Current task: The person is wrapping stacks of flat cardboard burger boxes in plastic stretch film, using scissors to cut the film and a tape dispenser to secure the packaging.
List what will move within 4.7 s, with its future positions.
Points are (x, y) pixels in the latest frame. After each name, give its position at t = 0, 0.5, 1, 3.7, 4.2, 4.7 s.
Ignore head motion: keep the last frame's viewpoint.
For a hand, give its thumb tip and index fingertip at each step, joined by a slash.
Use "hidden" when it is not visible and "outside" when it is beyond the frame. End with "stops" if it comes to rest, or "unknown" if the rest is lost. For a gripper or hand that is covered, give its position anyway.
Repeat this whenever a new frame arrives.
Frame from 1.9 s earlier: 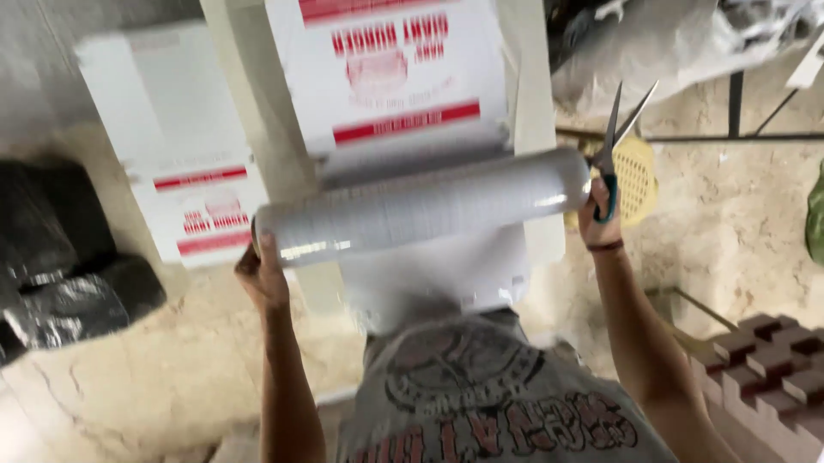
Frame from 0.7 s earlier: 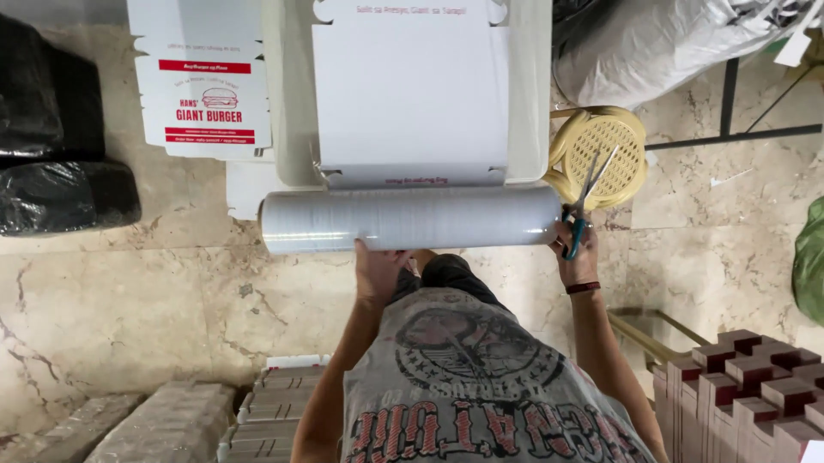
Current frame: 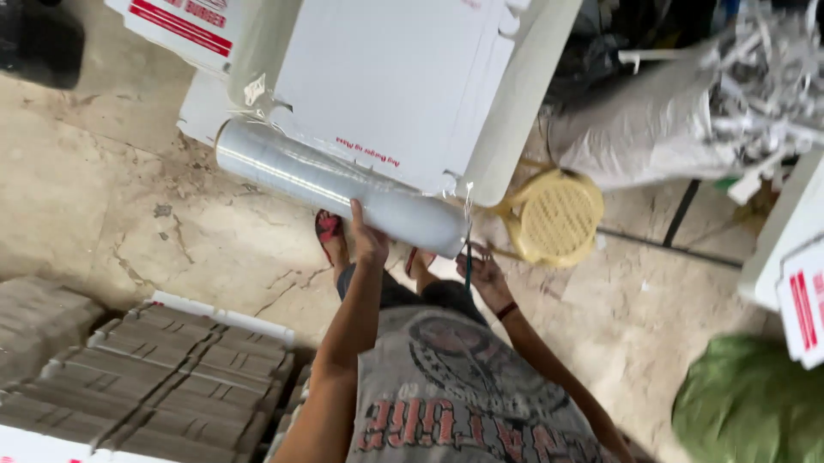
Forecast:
roll of clear stretch film: (342, 188) (336, 203) (334, 219) hidden hidden (406, 242)
teal-handled scissors: (467, 251) (518, 276) (456, 261) outside outside outside
left hand: (346, 193)/(369, 192) (350, 212)/(349, 211) (346, 231)/(348, 225) unknown
right hand: (474, 262)/(475, 246) (524, 293)/(524, 264) (477, 247)/(464, 242) outside outside (496, 212)/(489, 186)

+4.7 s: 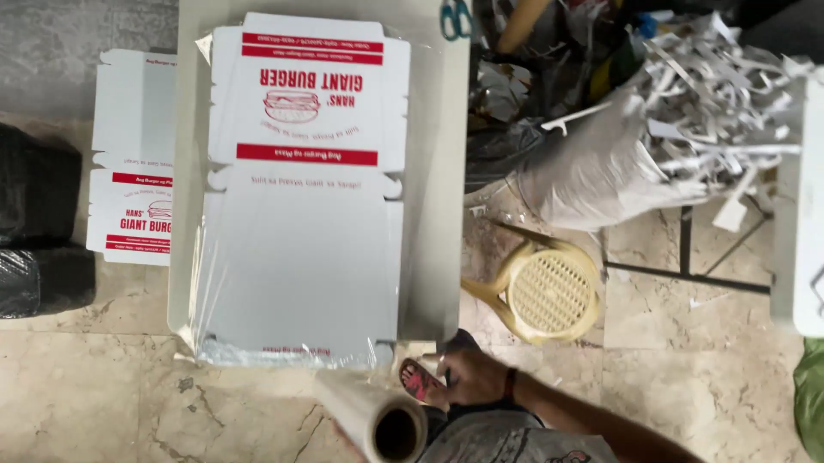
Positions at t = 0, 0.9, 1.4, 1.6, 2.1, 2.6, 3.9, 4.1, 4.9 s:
roll of clear stretch film: (371, 414) (677, 444) (655, 363) (632, 362) (563, 359) stops
left hand: (391, 325)/(426, 314) outside (383, 458)/(371, 447) (373, 438)/(359, 425) (191, 390)/(205, 372) (183, 380)/(181, 350) (206, 333)/(208, 333) (214, 336)/(208, 337) (207, 350)/(222, 343)
right hand: (429, 393)/(423, 353) (701, 400)/(697, 384) (710, 338)/(713, 343) unknown

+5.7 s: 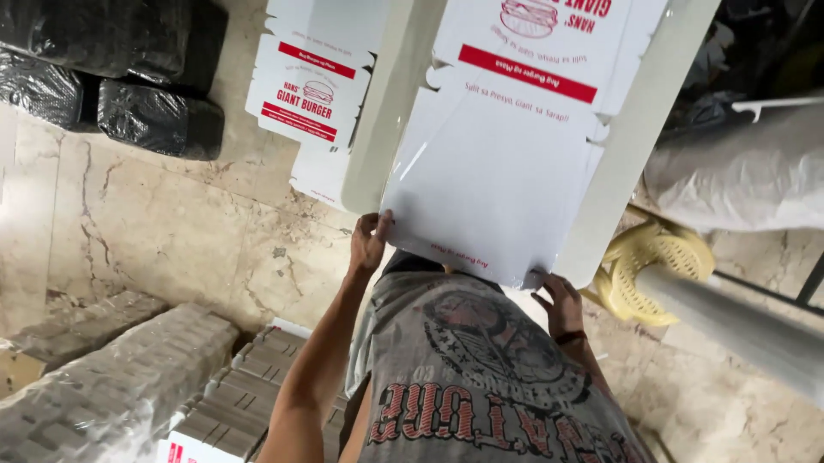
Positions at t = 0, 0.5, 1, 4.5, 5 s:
left hand: (395, 212)/(381, 217) (362, 147)/(368, 158) (412, 89)/(414, 96) outside outside
right hand: (542, 278)/(543, 271) (581, 210)/(584, 204) (385, 137)/(403, 115) unknown

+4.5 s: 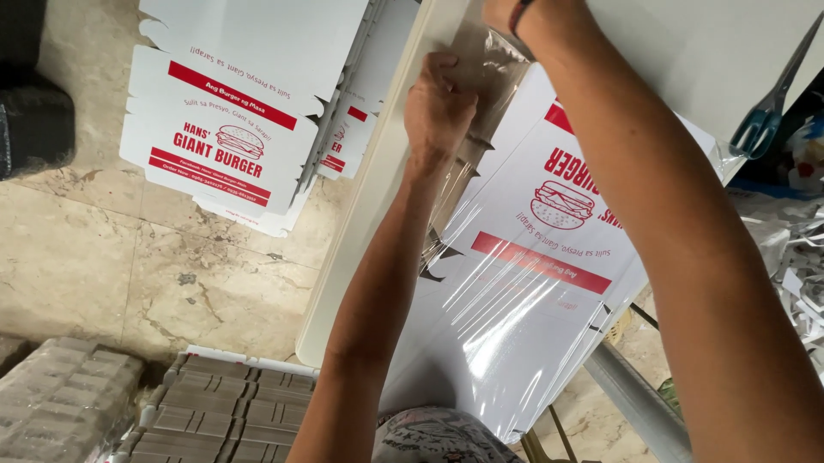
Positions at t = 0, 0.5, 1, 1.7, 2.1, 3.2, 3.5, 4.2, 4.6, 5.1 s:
left hand: (459, 102)/(452, 63) (472, 92)/(479, 96) (497, 80)/(515, 75) (417, 226)/(416, 198) (450, 322)/(406, 278) (689, 248)/(664, 205) (696, 220)/(671, 194) (715, 163)/(720, 170) (697, 170)/(697, 161) (667, 228)/(662, 191)

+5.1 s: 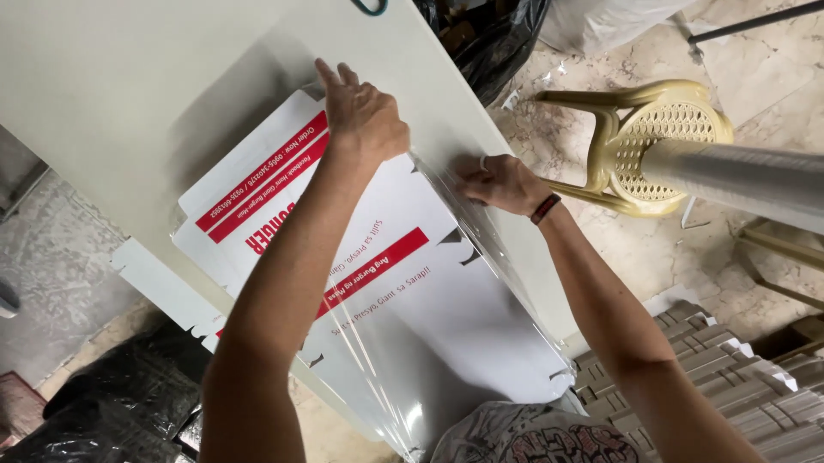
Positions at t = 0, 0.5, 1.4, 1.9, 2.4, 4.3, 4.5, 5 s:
stack of flat burger boxes with clear film: (373, 277) (373, 277) (373, 277) (384, 291) (395, 266) (389, 287) (371, 311) (371, 311)
left hand: (401, 134)/(372, 114) (441, 191)/(436, 198) (513, 290)/(504, 291) (429, 396)/(401, 386) (426, 415)/(390, 395) (406, 409)/(389, 397) (391, 439)/(364, 426) outside
right hand: (456, 187)/(477, 203) (459, 220)/(454, 221) (520, 303)/(516, 295) (550, 335)/(542, 304) (543, 359)/(562, 335) outside outside outside

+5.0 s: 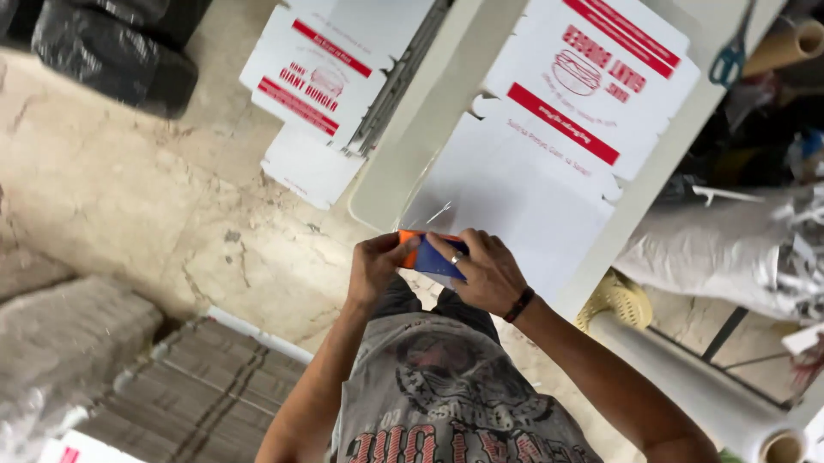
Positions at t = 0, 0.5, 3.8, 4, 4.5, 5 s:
stack of flat burger boxes with clear film: (554, 148) (554, 148) hidden (547, 139) (527, 181) (486, 198)
orange and blue tape dispenser: (430, 253) (431, 260) (681, 144) (663, 186) (561, 322) (479, 342)
left hand: (429, 235)/(420, 248) (385, 259)/(403, 260) unknown
right hand: (454, 269)/(430, 231) (455, 258)/(420, 246) (703, 137)/(695, 129) (683, 182)/(676, 171) (576, 317)/(573, 309) (489, 353)/(491, 340)

